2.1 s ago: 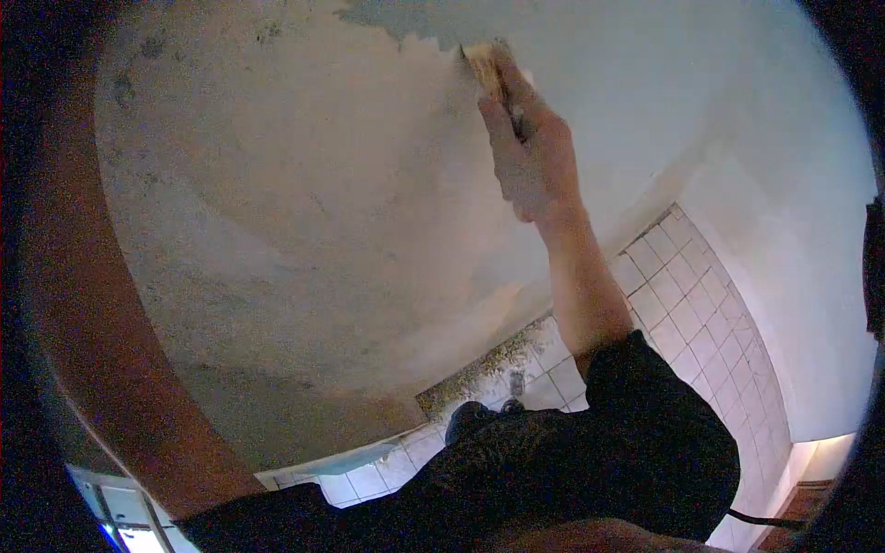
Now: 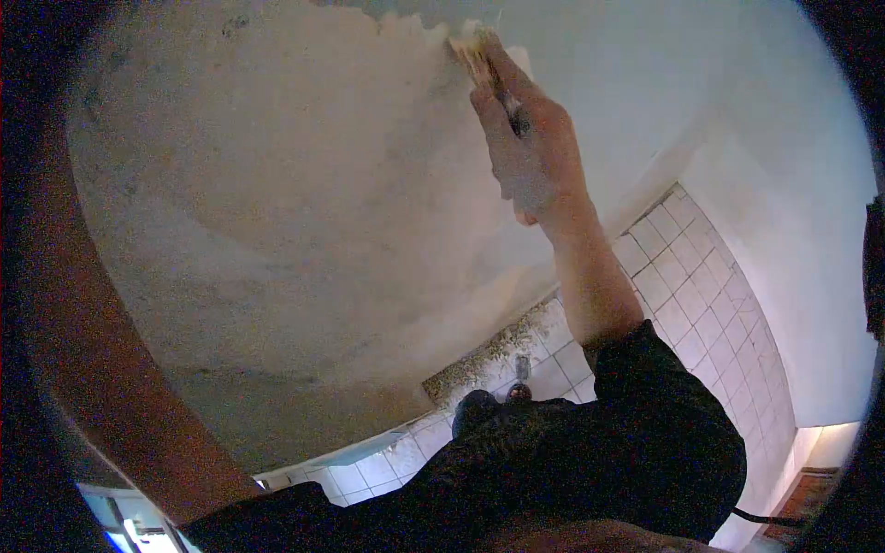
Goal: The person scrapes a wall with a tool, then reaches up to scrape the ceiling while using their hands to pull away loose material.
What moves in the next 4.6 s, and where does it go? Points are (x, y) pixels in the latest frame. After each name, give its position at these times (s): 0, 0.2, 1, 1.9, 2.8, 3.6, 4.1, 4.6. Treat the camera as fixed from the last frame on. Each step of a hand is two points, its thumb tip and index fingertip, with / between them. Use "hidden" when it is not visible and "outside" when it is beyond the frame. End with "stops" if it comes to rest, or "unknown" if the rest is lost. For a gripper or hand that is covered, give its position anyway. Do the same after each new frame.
metal putty scraper with wooden handle: hidden (492, 94) (522, 152) (482, 90) (481, 100) (478, 101) (504, 207) (520, 338)

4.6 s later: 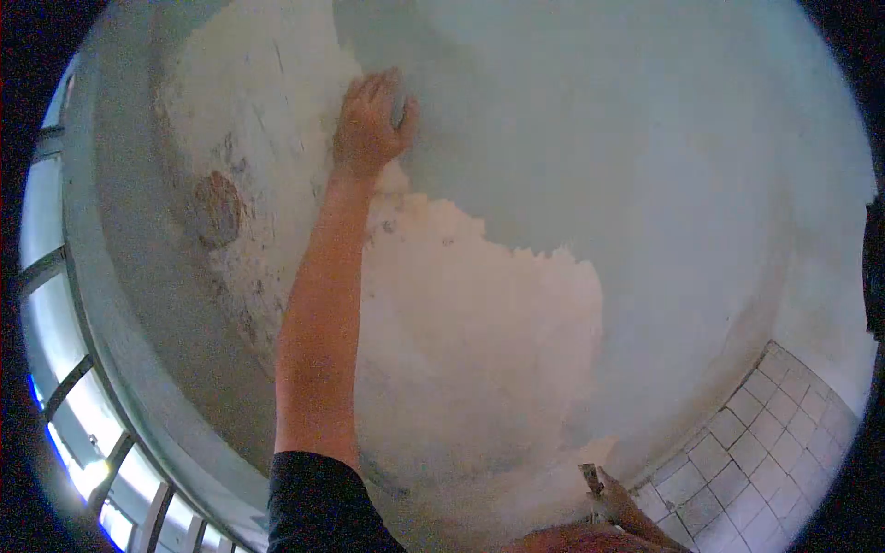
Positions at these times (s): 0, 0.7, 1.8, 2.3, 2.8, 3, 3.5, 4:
metal putty scraper with wooden handle: (596, 487) (491, 326) (430, 247) (431, 246) stops
left hand: (412, 98)/(394, 72) (287, 131)/(271, 109) (269, 145)/(247, 129) (266, 148)/(245, 132) (266, 143)/(248, 127) (263, 150)/(241, 135) (268, 148)/(245, 133) (268, 149)/(254, 136)
right hand: (584, 495)/(600, 467) (485, 336)/(479, 298) (418, 255)/(422, 229) (424, 252)/(423, 227) (424, 253)/(428, 227) stops

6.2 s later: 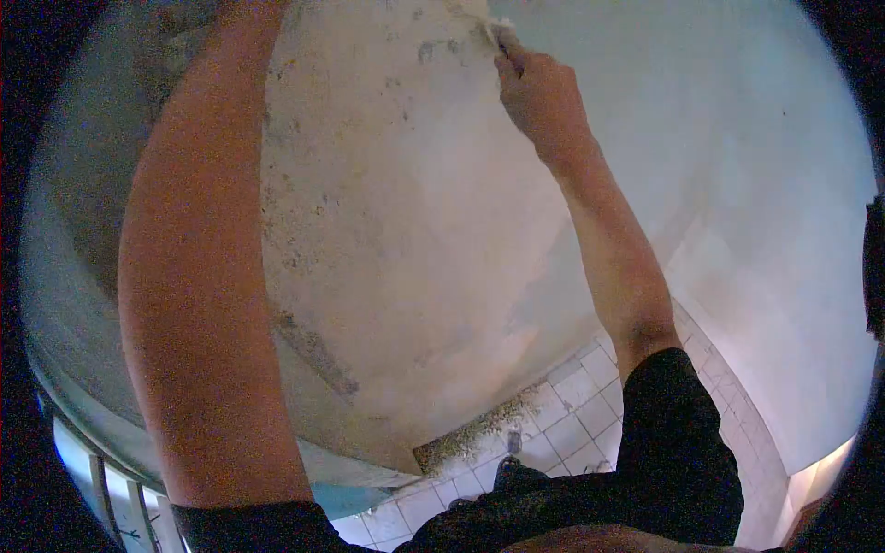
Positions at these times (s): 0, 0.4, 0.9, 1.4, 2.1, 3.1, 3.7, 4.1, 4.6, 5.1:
metal putty scraper with wooden handle: hidden (517, 46) (518, 40) (520, 35) (516, 36) hidden (563, 371) (577, 222) (528, 103) (522, 92)

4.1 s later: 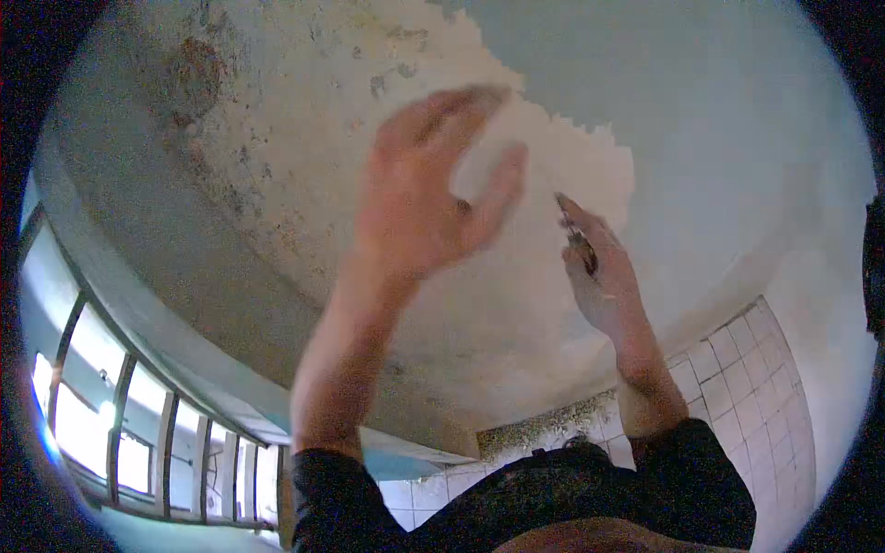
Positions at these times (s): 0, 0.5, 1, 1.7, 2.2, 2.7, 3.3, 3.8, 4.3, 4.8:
metal putty scraper with wooden handle: (578, 242) (478, 113) (476, 99) (564, 362) (557, 340) (489, 218) (477, 102) (462, 87) stops
left hand: (505, 147)/(496, 94) (512, 100)/(468, 65) (514, 97)/(465, 54) (454, 309)/(454, 295) (476, 385)/(476, 371) (473, 274)/(459, 235) (503, 83)/(467, 51) (489, 76)/(453, 45) stops
right hand: (579, 250)/(569, 208) (475, 145)/(466, 89) (489, 102)/(467, 88) (565, 357)/(558, 354) (557, 348)/(552, 345) (503, 246)/(490, 215) (487, 99)/(473, 85) (477, 90)/(455, 102) (475, 88)/(451, 98) (480, 96)/(457, 107)

